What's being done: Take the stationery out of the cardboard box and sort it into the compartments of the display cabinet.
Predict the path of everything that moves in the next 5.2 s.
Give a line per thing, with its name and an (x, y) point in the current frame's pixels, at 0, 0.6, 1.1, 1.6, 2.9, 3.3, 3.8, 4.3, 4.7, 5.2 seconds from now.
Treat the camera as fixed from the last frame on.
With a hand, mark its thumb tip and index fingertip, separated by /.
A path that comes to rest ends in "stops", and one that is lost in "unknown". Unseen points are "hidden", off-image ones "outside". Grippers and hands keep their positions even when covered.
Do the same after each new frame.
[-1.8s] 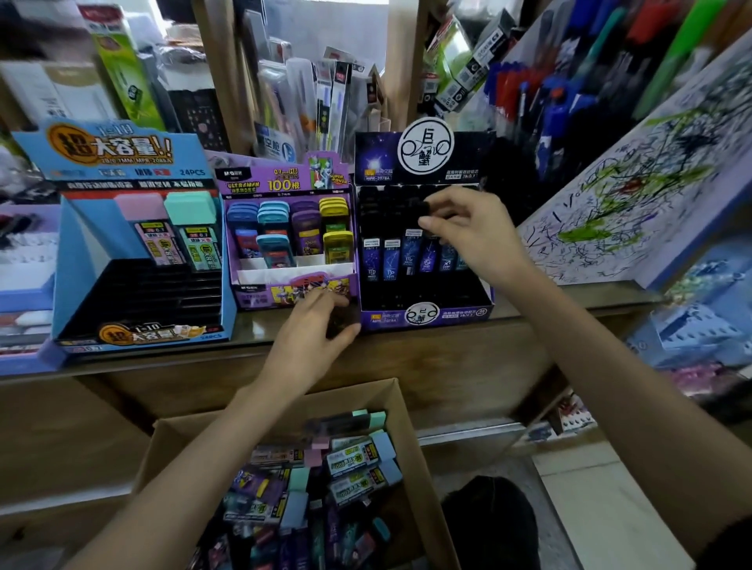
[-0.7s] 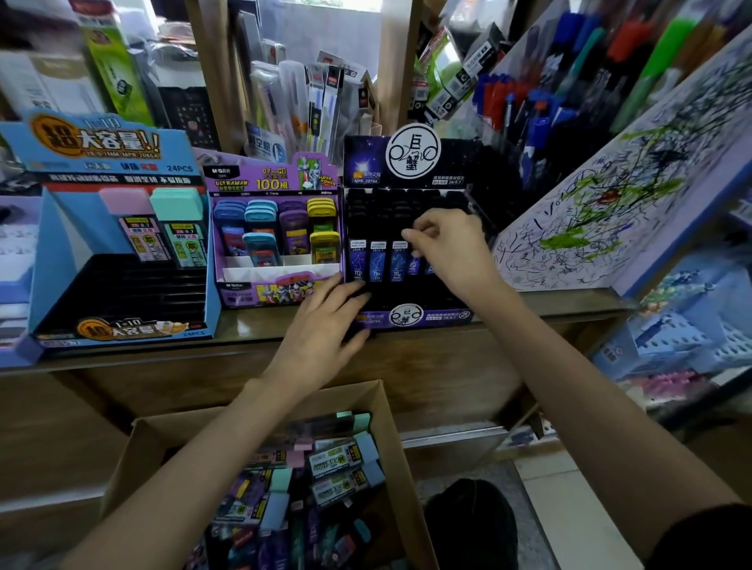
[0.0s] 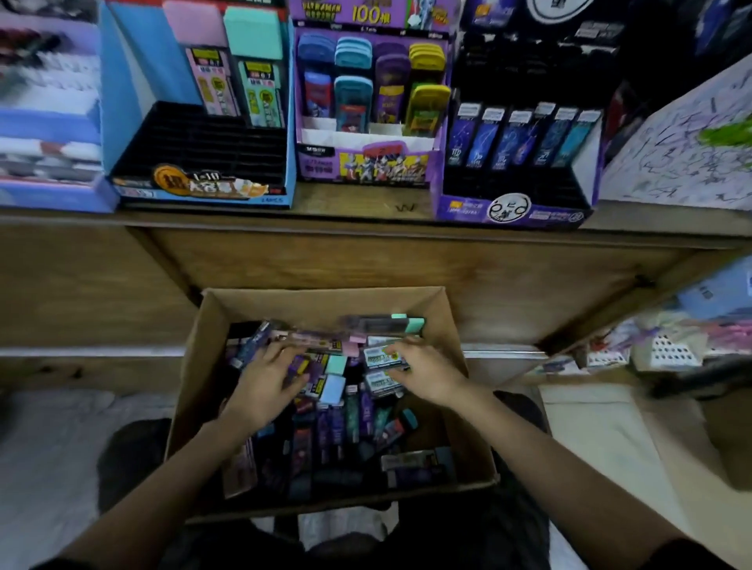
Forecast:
wide pink-capped lead case: (327, 346) (327, 346) (327, 356) (332, 373) (117, 175) outside (18, 172) (45, 163) (103, 139) (187, 35)
wide pink-capped lead case: hidden hidden hidden (329, 380) (132, 187) (24, 184) (47, 185) (69, 177) (84, 143) (68, 164)
wide blue-capped lead case: (388, 355) (388, 355) (388, 355) (386, 346) (230, 93) (148, 31) (156, 56) stops
left hand: (306, 372)/(302, 347) (312, 379)/(301, 351) (328, 364)/(318, 353) (334, 378)/(320, 357) (119, 174)/(126, 150) outside (20, 167)/(19, 139) (47, 159)/(47, 128) (84, 134)/(82, 115) (36, 136)/(34, 117)
right hand: (386, 368)/(384, 348) (333, 359)/(329, 329) (357, 370)/(332, 359) (374, 351)/(410, 336) (238, 54)/(240, 40) (145, 12)/outside (153, 33)/outside (140, 9)/outside (113, 91)/(119, 76) (184, 0)/outside

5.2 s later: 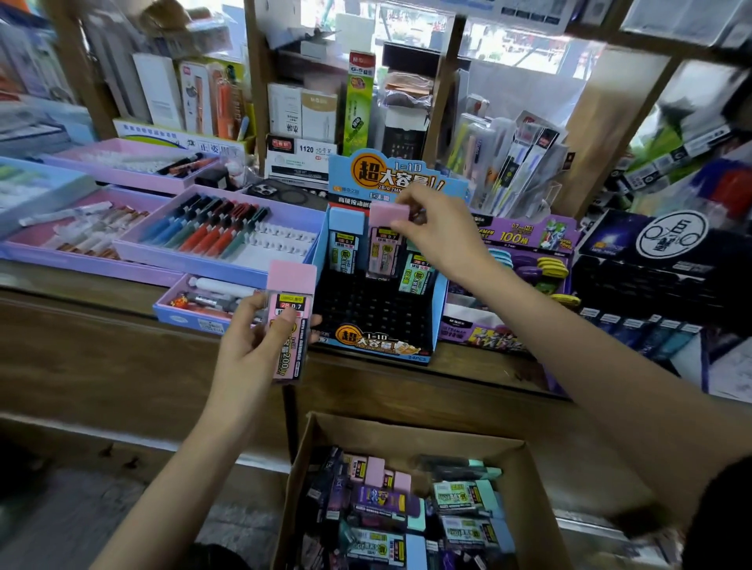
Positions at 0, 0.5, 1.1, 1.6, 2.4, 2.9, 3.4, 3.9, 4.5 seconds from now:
wide pink-capped lead case: (288, 321) (304, 319) (381, 255) (380, 255) (377, 261) stops
wide blue-capped lead case: (387, 548) (387, 548) (387, 548) (387, 548) (387, 548) (387, 548) (387, 548) (384, 560) (365, 554)
left hand: (291, 309)/(294, 297) (307, 306)/(310, 294) (380, 296)/(366, 275) (362, 342)/(342, 317) (357, 356)/(355, 326) (390, 512)/(396, 487) (403, 546)/(384, 519) outside/(371, 530) outside/(353, 551)
right hand: (391, 223)/(394, 209) (387, 237)/(389, 216) (398, 228)/(394, 212) (387, 234)/(380, 216) (422, 286)/(415, 270) (469, 503)/(461, 498) (437, 560)/(442, 516) (443, 566)/(459, 551) outside/(441, 553)

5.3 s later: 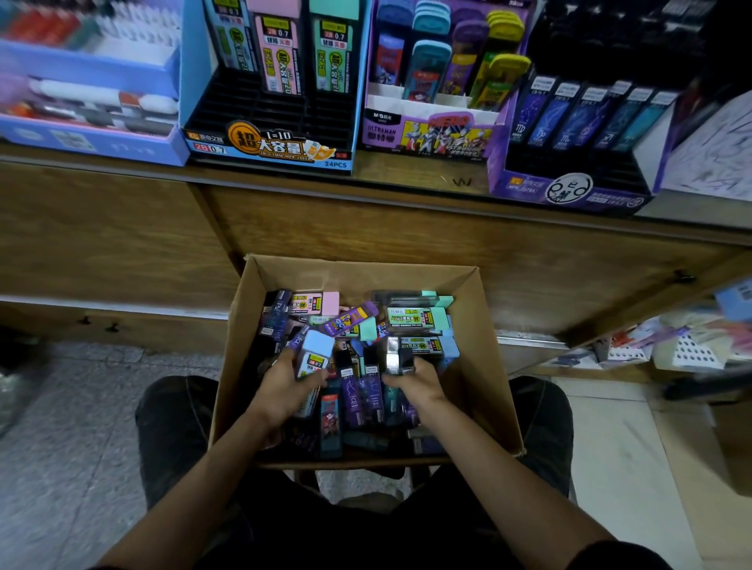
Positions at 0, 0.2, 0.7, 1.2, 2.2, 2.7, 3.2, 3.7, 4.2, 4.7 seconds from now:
wide blue-capped lead case: (310, 370) (321, 365) (367, 323) (390, 232) (426, 205) (484, 209) (483, 210) (477, 211) (469, 199) (412, 190)
purple lead tube with black cap: (407, 378) (414, 375) (416, 333) (570, 158) (611, 117) stops
green lead tube with black cap: (392, 368) (402, 355) (395, 295) (433, 187) (477, 159) (543, 166) (705, 79) (630, 125) stops
left hand: (326, 371)/(312, 361) (336, 356)/(337, 348) (395, 322)/(391, 297) (438, 230)/(420, 202) (490, 197)/(470, 170) (562, 202)/(535, 172) (542, 177)/(538, 173) (538, 176)/(532, 172) (530, 161)/(525, 156) (455, 153)/(461, 133)
right hand: (380, 379)/(389, 367) (389, 355)/(399, 345) (409, 271)/(399, 272) (597, 119)/(609, 105) (639, 77)/(648, 70) (584, 124)/(578, 127) outside (662, 97)/(670, 87) (672, 79)/(650, 99) (452, 112)/(446, 124)

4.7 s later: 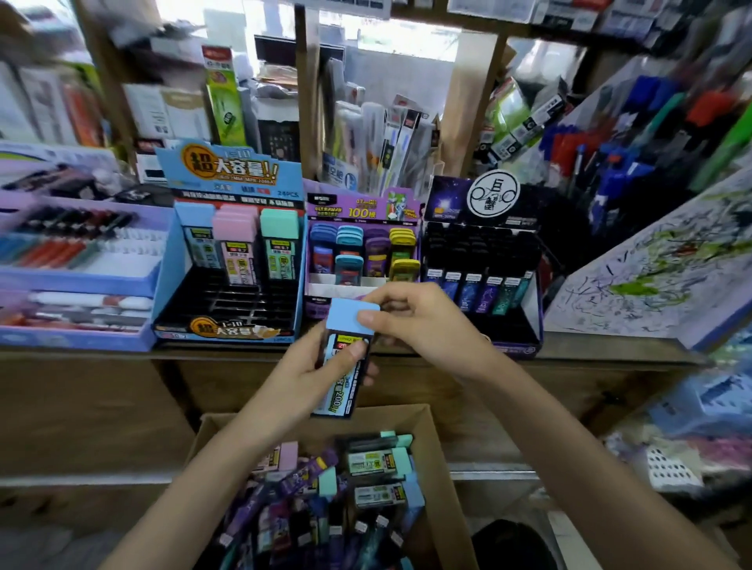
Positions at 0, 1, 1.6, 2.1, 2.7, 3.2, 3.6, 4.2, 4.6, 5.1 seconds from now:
wide blue-capped lead case: (344, 357) (195, 237) (200, 242) stops
indigo lead tube with black cap: hidden hidden hidden hidden hidden hidden hidden (394, 514) (346, 502) (349, 497)
purple lead tube with Libra print: hidden hidden hidden hidden hidden (334, 539) (341, 542) (381, 513) (329, 504) (329, 490)
teal lead tube with black cap: hidden hidden hidden hidden hidden hidden hidden (271, 565) (281, 548) (295, 523)
pink-purple gradient lead tube: hidden hidden hidden hidden hidden (277, 534) (269, 526) (269, 505) (287, 472) (298, 453)
blue lead tube with constellation print: hidden hidden hidden hidden hidden (319, 539) (322, 539) (344, 513) (293, 497) (297, 479)
left hand: (361, 343)/(368, 324) (176, 341)/(185, 327) (171, 338)/(158, 314) (240, 441)/(242, 427) (263, 536)/(248, 493) (276, 565)/(261, 534) (270, 544)/(263, 537) (279, 515)/(284, 507) (298, 471)/(297, 470) (304, 450)/(310, 456)
right hand: (358, 313)/(355, 320) (190, 215)/(195, 203) (203, 219)/(197, 203) (297, 400)/(293, 395) (319, 534)/(335, 524) outside/(341, 508) outside/(327, 555) (366, 521)/(369, 513) (313, 510)/(318, 511) (317, 497)/(312, 494)

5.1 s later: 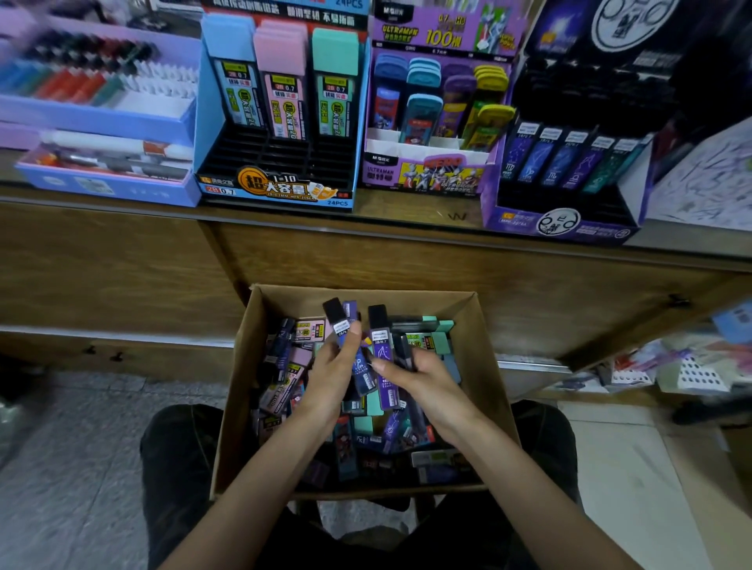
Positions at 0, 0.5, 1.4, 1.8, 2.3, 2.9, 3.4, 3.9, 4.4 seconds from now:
indigo lead tube with black cap: (403, 364) (430, 365) (619, 150) (683, 137) (650, 158) (642, 163) stops
purple lead tube with Libra print: (384, 357) (373, 334) (409, 221) (446, 231) (461, 230) (465, 228) (575, 115) (529, 149) (523, 154)
teal lead tube with black cap: (350, 382) (351, 356) (376, 231) (414, 238) (428, 239) (424, 238) (387, 241) (384, 254) (397, 251)
pink-purple gradient lead tube: (351, 323) (350, 293) (393, 171) (438, 174) (456, 170) (459, 164) (416, 181) (418, 190) (432, 188)
blue lead tube with constellation print: (350, 346) (342, 318) (378, 194) (419, 200) (436, 200) (437, 193) (395, 200) (396, 210) (405, 207)
left hand: (358, 320)/(361, 328) (368, 307)/(371, 310) (415, 182)/(408, 185) (454, 194)/(446, 196) (474, 195)/(459, 199) (479, 190)/(474, 179) (431, 191)/(428, 202) (435, 205)/(413, 229) (446, 208)/(442, 232)
right hand: (373, 362)/(367, 359) (433, 303)/(395, 336) (636, 113)/(660, 87) (699, 109)/(723, 88) (658, 133)/(670, 112) (473, 159)/(475, 162) (617, 61)/(631, 51) (552, 113)/(560, 100) (547, 114)/(544, 134)

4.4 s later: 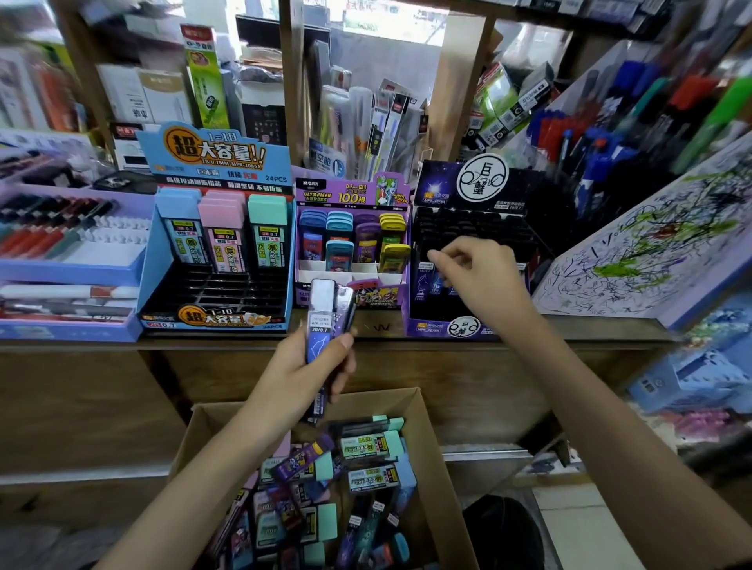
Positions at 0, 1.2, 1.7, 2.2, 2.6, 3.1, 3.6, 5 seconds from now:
teal lead tube with black cap: (317, 374) (450, 270) (440, 278) (452, 278) stops
pink-purple gradient lead tube: (341, 320) (352, 314) (359, 315) (398, 314) (437, 315) (427, 357) (493, 261) hidden
blue lead tube with constellation print: (320, 337) (334, 331) (341, 333) (379, 335) (373, 331) (378, 317) (384, 331) (515, 256)
left hand: (353, 335)/(353, 355) (363, 319)/(362, 325) (371, 322)/(372, 320) (408, 326)/(413, 319) (401, 322)/(405, 327) (417, 316)/(398, 328) (390, 305)/(398, 317) (455, 276)/(453, 245)
right hand: (430, 252)/(433, 264) (467, 247)/(463, 233) (453, 255)/(453, 251) (404, 311)/(401, 311) (463, 309)/(460, 301) (420, 333)/(416, 323) (510, 242)/(518, 238) (543, 234)/(549, 230)

